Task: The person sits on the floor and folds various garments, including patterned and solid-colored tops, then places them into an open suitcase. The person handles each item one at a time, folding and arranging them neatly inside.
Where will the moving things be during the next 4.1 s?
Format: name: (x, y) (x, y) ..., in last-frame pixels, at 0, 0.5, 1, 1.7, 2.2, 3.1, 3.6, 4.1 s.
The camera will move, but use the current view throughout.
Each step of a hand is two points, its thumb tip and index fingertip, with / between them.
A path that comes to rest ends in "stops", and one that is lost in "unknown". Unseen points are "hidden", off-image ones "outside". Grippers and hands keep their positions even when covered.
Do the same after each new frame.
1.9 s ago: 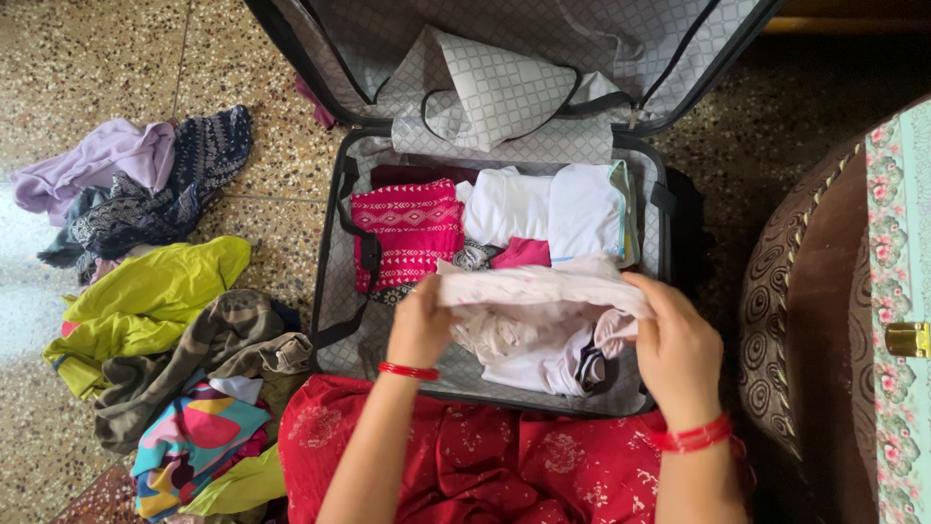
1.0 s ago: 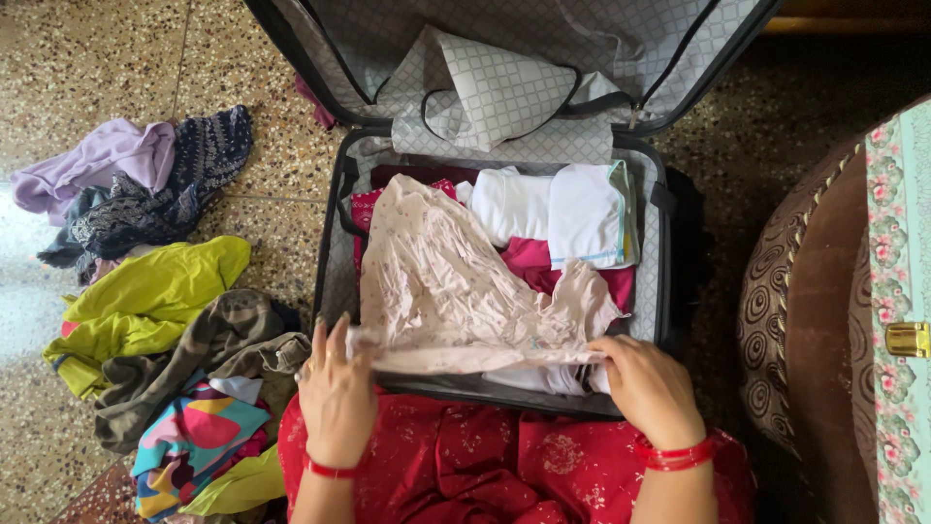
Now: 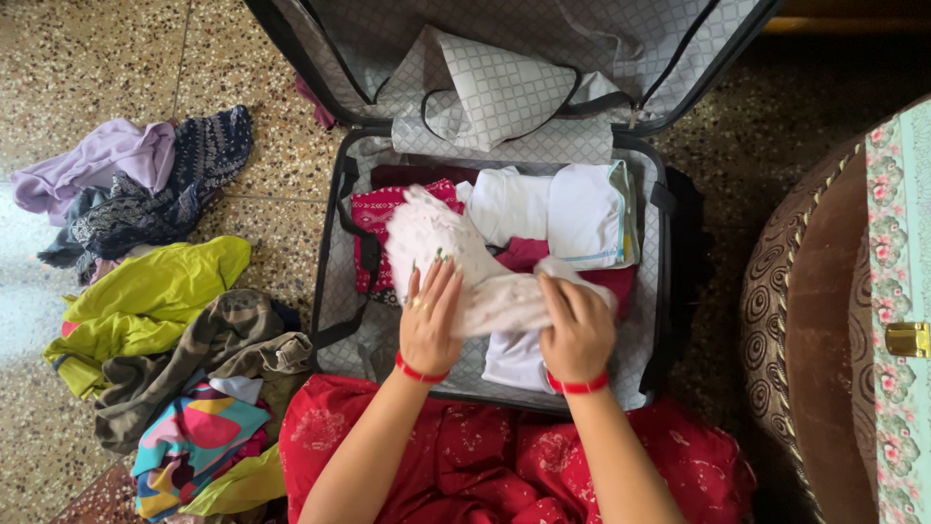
pale pink printed garment: (465, 277) (473, 300) (469, 278) (415, 275) (435, 331) (456, 305) (466, 304) (487, 295)
left hand: (448, 312)/(455, 270) (423, 305)/(446, 286) (457, 309)/(444, 264) (385, 291)/(418, 263) (392, 295)/(429, 287) (380, 330)/(368, 294) (445, 364)/(442, 290) (463, 340)/(439, 278)
right hand: (550, 312)/(544, 276) (495, 347)/(495, 307) (435, 347)/(464, 284) (437, 332)/(448, 297) (478, 316)/(467, 303) (499, 324)/(502, 309) (480, 330)/(496, 269) (511, 315)/(527, 260)

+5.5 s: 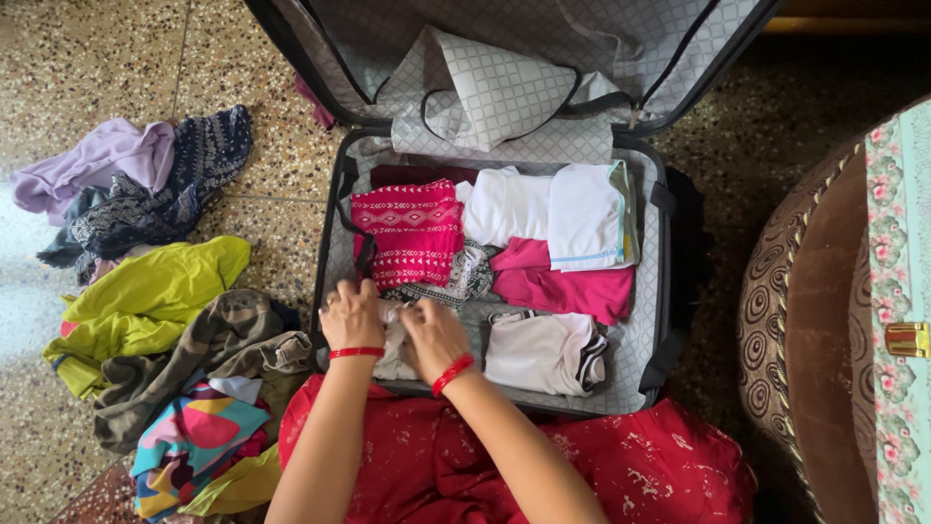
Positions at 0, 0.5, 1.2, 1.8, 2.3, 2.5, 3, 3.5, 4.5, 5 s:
pale pink printed garment: (396, 342) (405, 338) (419, 353) stops
multicolored abstract print garment: (196, 441) (196, 441) (196, 441) (165, 441) (142, 373) (163, 370) (207, 346) (394, 345) (474, 256) (482, 267)
left hand: (376, 315)/(364, 296) (385, 331)/(376, 302) (259, 337)/(241, 319) (117, 448)/(120, 433) (66, 431)/(61, 412) (91, 411)/(85, 394) (114, 383)/(103, 363) (365, 335)/(381, 283) (260, 240)/(237, 222) (384, 267)/(400, 258)
right hand: (413, 342)/(405, 311) (409, 367)/(384, 305) (315, 334)/(297, 319) (194, 412)/(181, 395) (137, 413)/(123, 324) (147, 373)/(133, 305) (333, 342)/(305, 304) (402, 335)/(387, 240) (781, 230)/(745, 226) (597, 276)/(590, 267)

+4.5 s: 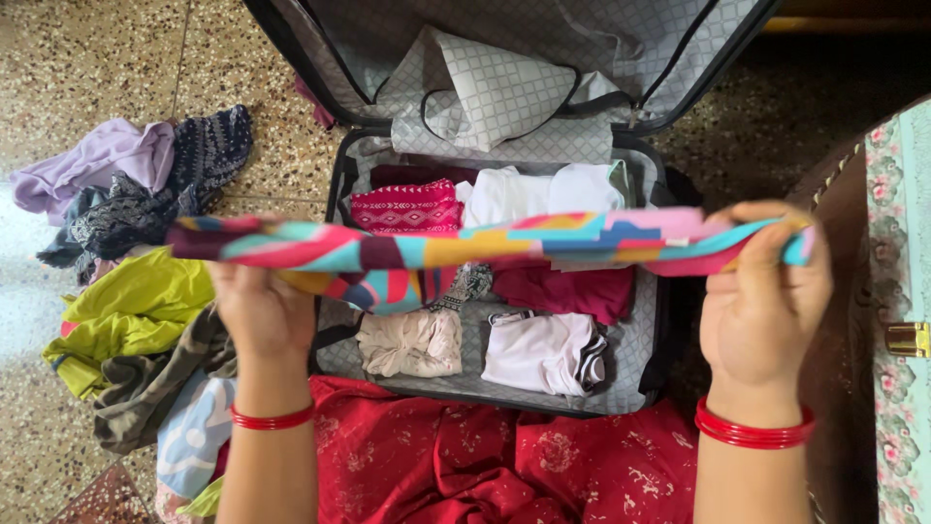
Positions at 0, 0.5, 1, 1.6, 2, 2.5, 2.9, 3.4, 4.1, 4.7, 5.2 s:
multicolored abstract print garment: (473, 250) (481, 266) (488, 266) (489, 264) (488, 226) (497, 225) (503, 208) (466, 194) (336, 229) (423, 246) (423, 244)
left hand: (259, 238)/(237, 220) (384, 266)/(400, 257) (419, 275)/(409, 262) (382, 259)/(378, 239) (325, 204)/(277, 186) (347, 253)/(343, 235) (365, 204)/(350, 193) (428, 174)/(468, 163) (430, 229)/(452, 220) (439, 228)/(436, 191) (387, 225)/(426, 199)
right hand: (777, 229)/(742, 225) (595, 275)/(588, 266) (600, 270)/(607, 270) (626, 252)/(619, 253) (680, 195)/(690, 164) (698, 208)/(715, 193) (668, 163)/(668, 159) (450, 197)/(491, 138) (426, 173)/(414, 150) (528, 255)/(511, 186) (452, 327)/(427, 316)

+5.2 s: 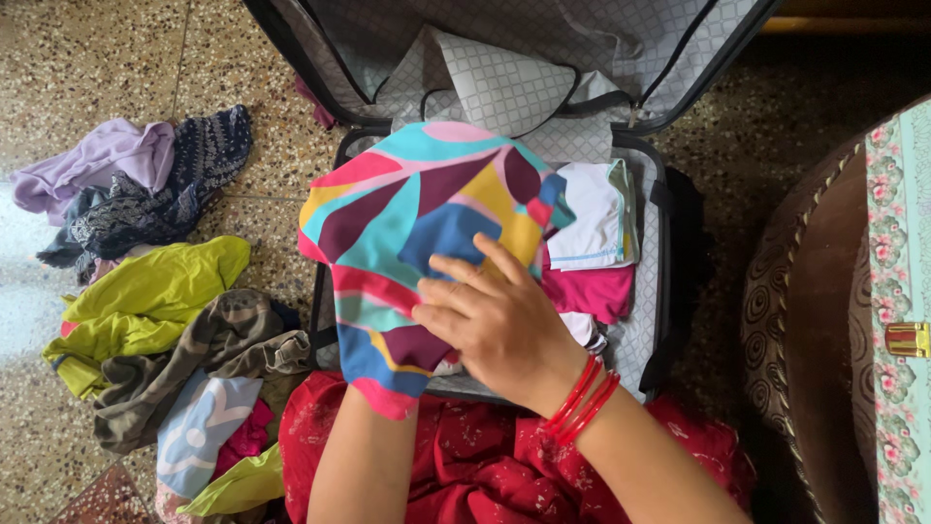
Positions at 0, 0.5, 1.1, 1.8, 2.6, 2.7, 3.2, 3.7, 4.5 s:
multicolored abstract print garment: (422, 240) (441, 220) (416, 199) (436, 182) (434, 244) (441, 247) (464, 247) (475, 289) (480, 282)
left hand: (386, 222)/(425, 196) (357, 211)/(420, 176) (320, 223)/(382, 184) (400, 221)/(459, 195) (396, 217)/(409, 203) (398, 225)/(413, 209) (416, 254)/(396, 219) (504, 323)/(497, 263) (458, 313)/(459, 282)
right hand: (451, 324)/(426, 313) (521, 213)/(543, 162) (497, 246)/(505, 192) (447, 238)/(460, 174) (525, 247)/(504, 228) (519, 254)/(502, 237) (533, 219)/(515, 204) (478, 277)/(470, 256) (517, 302)/(513, 267)

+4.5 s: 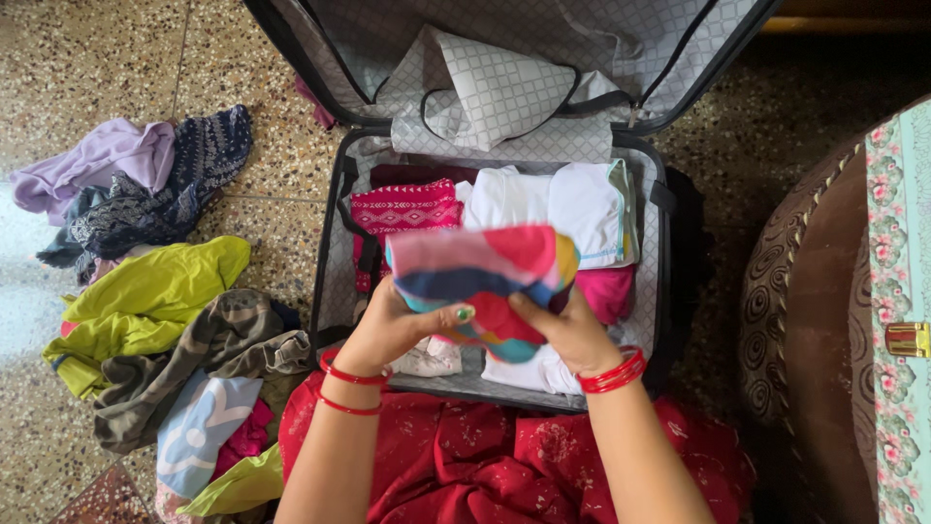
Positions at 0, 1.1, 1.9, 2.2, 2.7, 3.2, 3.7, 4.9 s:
multicolored abstract print garment: (480, 284) (479, 346) (485, 353) stops
light blue flower-print pants: (201, 429) (201, 429) (201, 429) (201, 429) (201, 429) (190, 442) (181, 447) (144, 260)
camouflage garment: (201, 352) (201, 352) (201, 352) (201, 352) (198, 349) (197, 346) (205, 346) (206, 333)
left hand: (459, 314)/(460, 282) (460, 364)/(464, 326) (445, 307)/(436, 285) (375, 299)/(357, 271) (245, 358)/(233, 334) (252, 362)/(196, 345) (234, 385)/(158, 359) (96, 248)/(62, 207)
right hand: (517, 303)/(514, 268) (507, 377)/(492, 340) (475, 296)/(482, 266) (375, 280)/(393, 248) (256, 338)/(259, 314) (243, 349)/(244, 328) (252, 340)/(255, 320) (175, 284)/(172, 188)

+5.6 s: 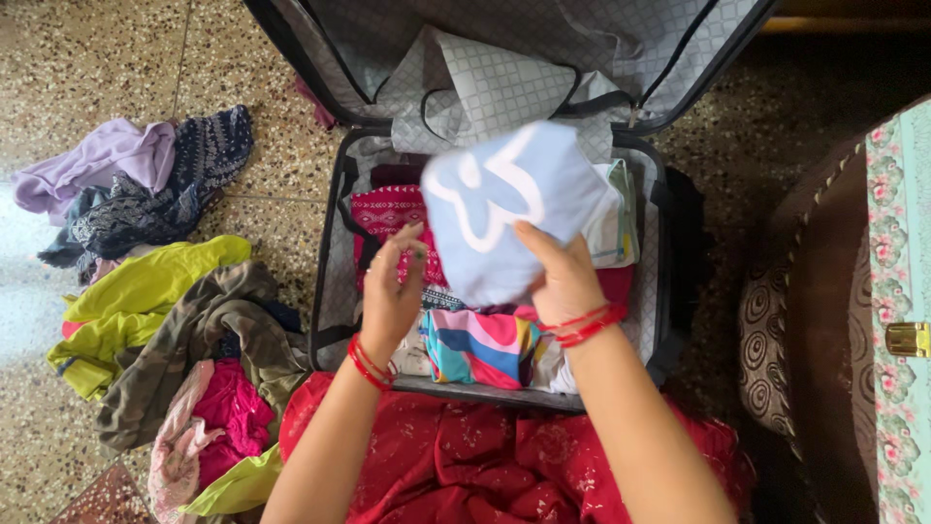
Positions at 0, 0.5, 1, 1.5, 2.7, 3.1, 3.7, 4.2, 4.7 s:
light blue flower-print pants: (509, 211) (546, 257) (525, 274) (519, 267) (452, 233) (490, 216) (502, 227) (505, 245) (512, 246)
left hand: (423, 258)/(417, 237) (483, 321)/(468, 264) (482, 310)/(472, 274) (446, 285)/(457, 271) (372, 259)/(414, 233) (369, 264)/(407, 230) (381, 244)/(384, 226) (336, 242)/(364, 221) (358, 249)/(367, 232)
right hand: (521, 229)/(517, 197) (574, 299)/(572, 259) (532, 295)/(531, 266) (562, 303)/(578, 238) (420, 337)/(432, 307) (507, 233)/(485, 217) (605, 257)/(585, 240) (630, 263)/(627, 235) (655, 258)/(657, 242)

